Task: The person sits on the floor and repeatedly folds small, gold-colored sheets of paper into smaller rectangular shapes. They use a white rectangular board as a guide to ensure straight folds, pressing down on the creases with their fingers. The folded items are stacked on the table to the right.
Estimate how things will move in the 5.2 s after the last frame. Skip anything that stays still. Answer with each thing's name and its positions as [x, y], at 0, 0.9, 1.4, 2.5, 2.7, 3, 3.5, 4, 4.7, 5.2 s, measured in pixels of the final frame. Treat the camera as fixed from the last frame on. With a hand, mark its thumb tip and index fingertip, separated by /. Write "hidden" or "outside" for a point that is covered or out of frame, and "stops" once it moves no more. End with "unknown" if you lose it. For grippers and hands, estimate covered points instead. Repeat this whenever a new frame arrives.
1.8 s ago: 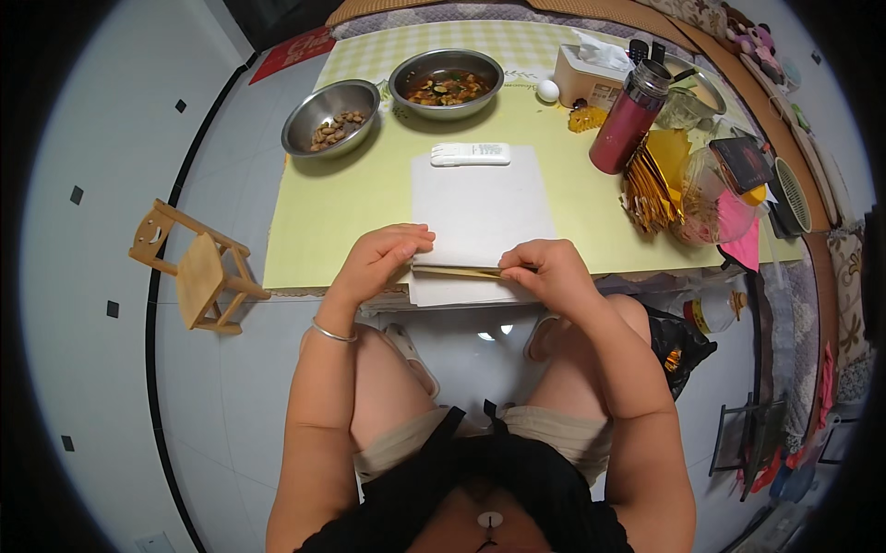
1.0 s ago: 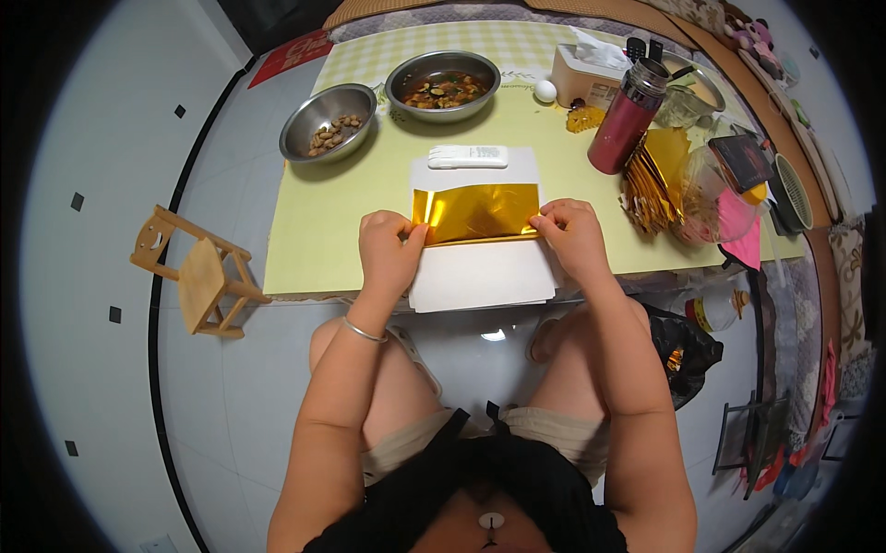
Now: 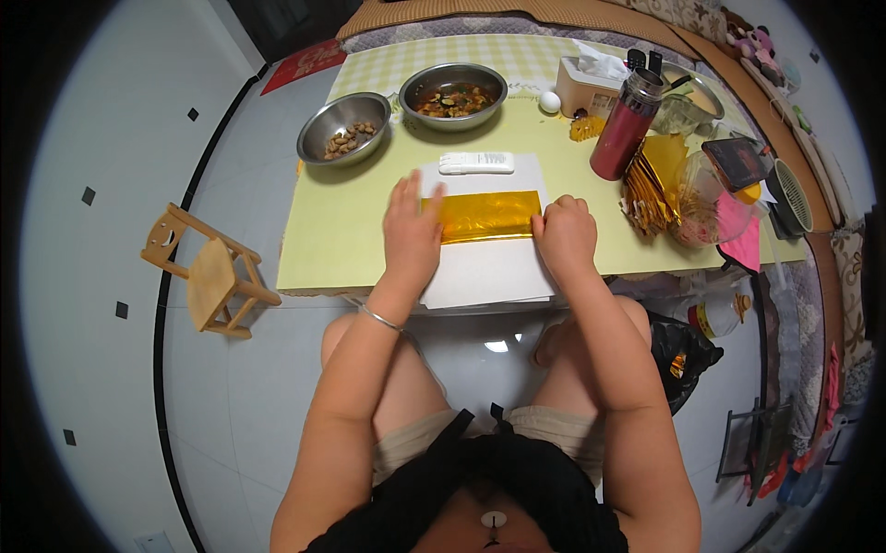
gold foil paper sheet: [482, 217] [476, 217] [477, 218] [478, 218] [477, 217] [477, 220] [484, 230] [484, 233] [473, 237] [503, 229]
left hand: [440, 212]/[437, 193] [421, 209]/[412, 194] [420, 207]/[418, 203] [420, 212]/[422, 208] [421, 209]/[425, 207] [421, 211]/[422, 218] [430, 236]/[415, 243] [430, 244]/[427, 226] [427, 280]/[423, 243] [484, 240]/[479, 238]
right hand: [537, 221]/[546, 217] [528, 217]/[526, 204] [529, 213]/[534, 191] [531, 203]/[530, 201] [531, 201]/[529, 205] [530, 201]/[529, 212] [539, 223]/[545, 234] [543, 230]/[548, 235] [524, 252]/[526, 226] [520, 233]/[520, 230]

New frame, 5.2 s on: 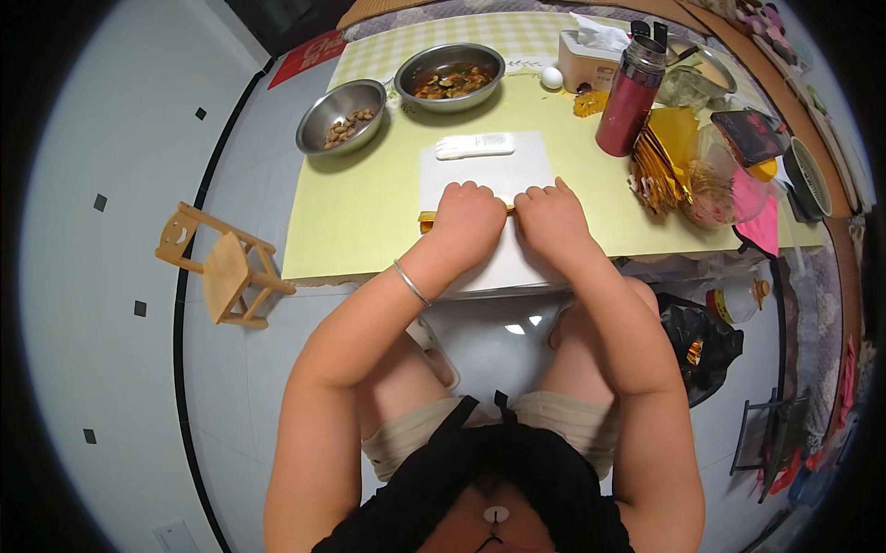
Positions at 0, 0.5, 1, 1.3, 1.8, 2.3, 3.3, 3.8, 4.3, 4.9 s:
gold foil paper sheet: [507, 210] [485, 150] [444, 225] [474, 251] [485, 224] [471, 226] [452, 222] [455, 217] stops
left hand: [487, 222]/[482, 220] [460, 136]/[459, 138] [424, 205]/[442, 208] [443, 224]/[458, 232] [465, 292]/[468, 255] [436, 250]/[435, 251] [420, 242]/[400, 221] [482, 277]/[446, 219] [487, 285]/[459, 221] [455, 297]/[432, 227]
right hand: [524, 214]/[524, 210] [528, 195]/[562, 142] [536, 216]/[574, 128] [534, 244]/[529, 165] [542, 258]/[521, 247] [519, 218]/[526, 218] [479, 194]/[494, 193] [479, 193]/[493, 193] [488, 192]/[497, 172] [510, 251]/[510, 199]

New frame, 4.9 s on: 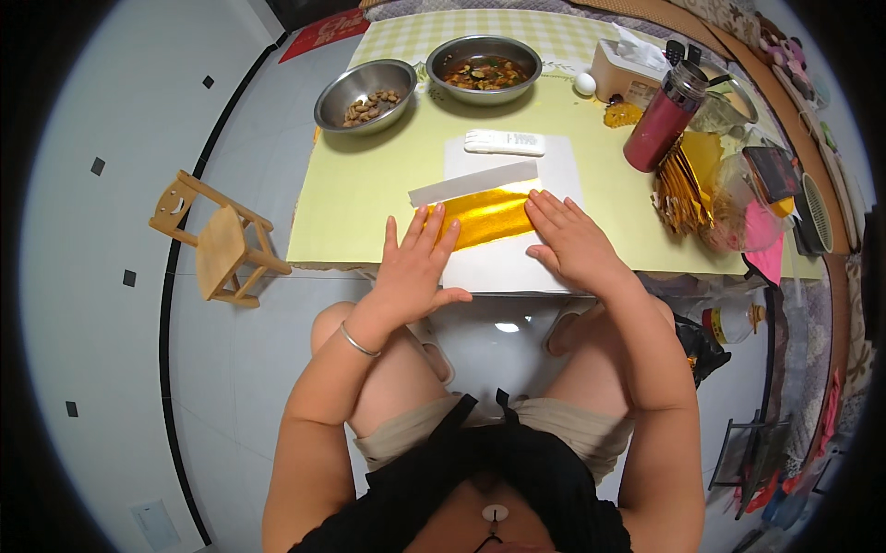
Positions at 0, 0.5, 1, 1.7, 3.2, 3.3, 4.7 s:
gold foil paper sheet: [480, 213] [476, 192] [477, 191] [482, 195] [482, 226] [481, 228] [486, 234]
left hand: [468, 295]/[451, 221] [497, 241]/[493, 230] [505, 237]/[496, 231] [486, 211]/[471, 220] [435, 274]/[449, 241] [436, 275]/[449, 245] [462, 230]/[457, 189]
right hand: [527, 253]/[533, 201] [525, 236]/[527, 226] [519, 230]/[522, 222] [527, 202]/[539, 204] [518, 266]/[505, 243] [520, 266]/[507, 245] [491, 256]/[503, 250]

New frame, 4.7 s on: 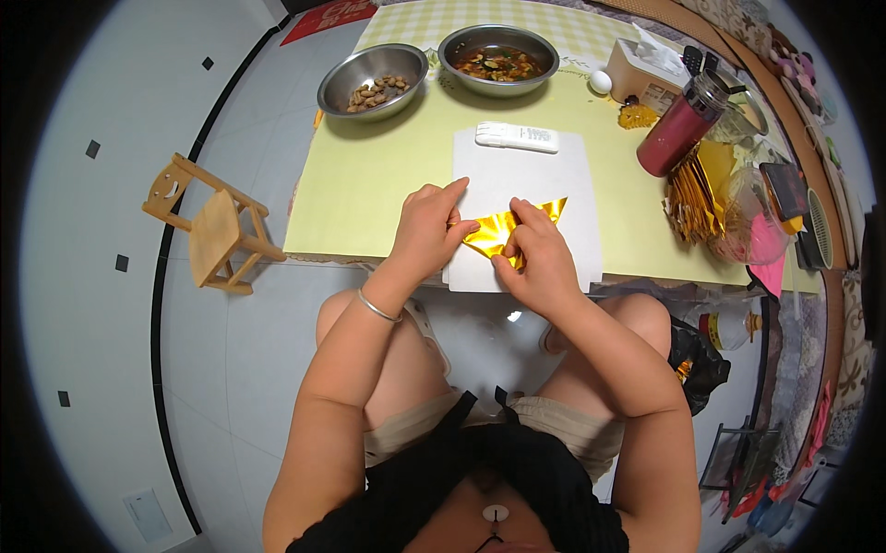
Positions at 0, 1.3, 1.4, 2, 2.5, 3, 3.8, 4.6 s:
gold foil paper sheet: [496, 231] [513, 236] [516, 239] [507, 240] [506, 237] [507, 244] [506, 188] [533, 186]
left hand: [470, 226]/[468, 182] [485, 227]/[488, 200] [487, 231]/[495, 209] [466, 260]/[475, 223] [468, 298]/[508, 257] [468, 267]/[474, 221] [444, 198]/[444, 190] [464, 204]/[461, 196]
right hand: [500, 254]/[513, 249] [534, 215]/[522, 182] [535, 222]/[520, 198] [535, 239]/[524, 204] [526, 257]/[531, 196] [539, 264]/[536, 210] [567, 196]/[561, 189] [587, 196]/[580, 197]

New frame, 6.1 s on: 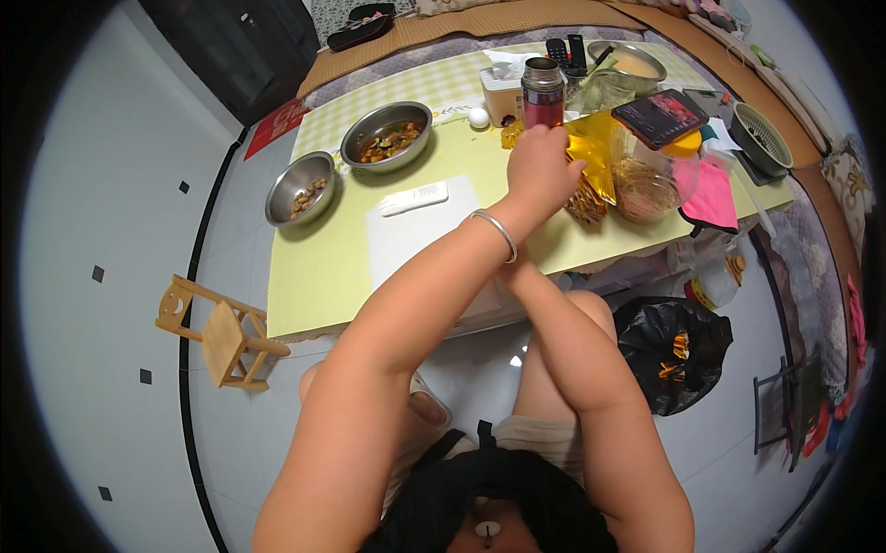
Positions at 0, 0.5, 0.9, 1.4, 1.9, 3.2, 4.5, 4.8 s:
gold foil paper sheet: hidden hidden [424, 272] [424, 268] [427, 284] [434, 245] [426, 244] [426, 245]
left hand: [575, 165]/[566, 147] [572, 186]/[596, 144] [427, 239]/[434, 206] [401, 324]/[401, 313] [397, 308]/[394, 292] [383, 265]/[381, 274] [447, 313]/[431, 260] [446, 312]/[434, 260]
right hand: [462, 238]/[468, 215] [457, 234]/[461, 209] [460, 295]/[442, 258] [464, 311]/[462, 296] [459, 286]/[462, 279] [478, 233]/[495, 246] [471, 231]/[487, 233] [468, 233]/[479, 206]

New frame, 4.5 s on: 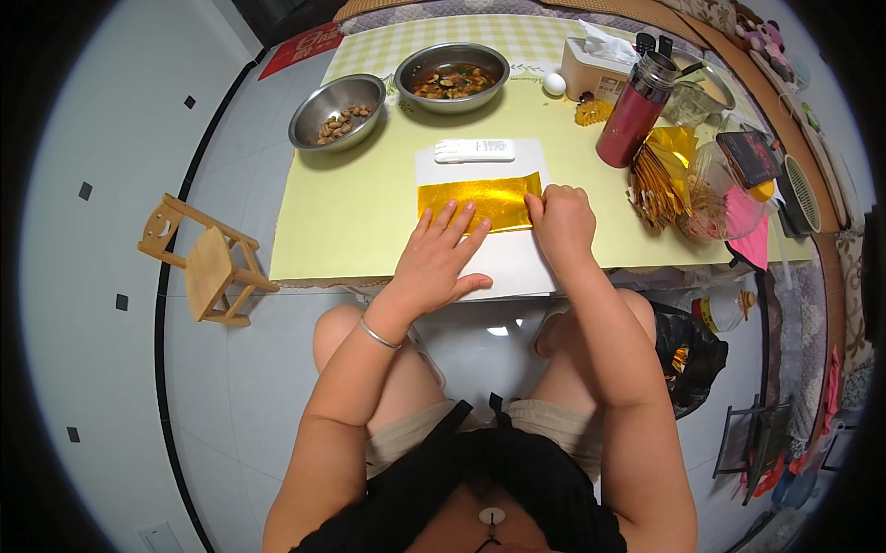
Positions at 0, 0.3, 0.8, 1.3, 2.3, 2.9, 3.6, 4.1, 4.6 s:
gold foil paper sheet: [480, 202] [481, 203] [484, 206] [478, 207] [490, 228] [489, 227] [484, 229] [494, 225] [506, 220]
left hand: [491, 283]/[485, 222] [490, 281]/[488, 222] [439, 260]/[422, 216] [424, 207]/[420, 192] [434, 231]/[418, 239] [438, 231]/[420, 238] [440, 256]/[456, 227] [501, 290]/[476, 225] [481, 235]/[475, 235]
right hand: [529, 199]/[545, 206] [528, 201]/[546, 176] [537, 231]/[558, 192] [527, 203]/[534, 183] [542, 214]/[552, 229] [539, 215]/[555, 223] [505, 264]/[511, 215] [534, 237]/[532, 212] [520, 225]/[523, 214]

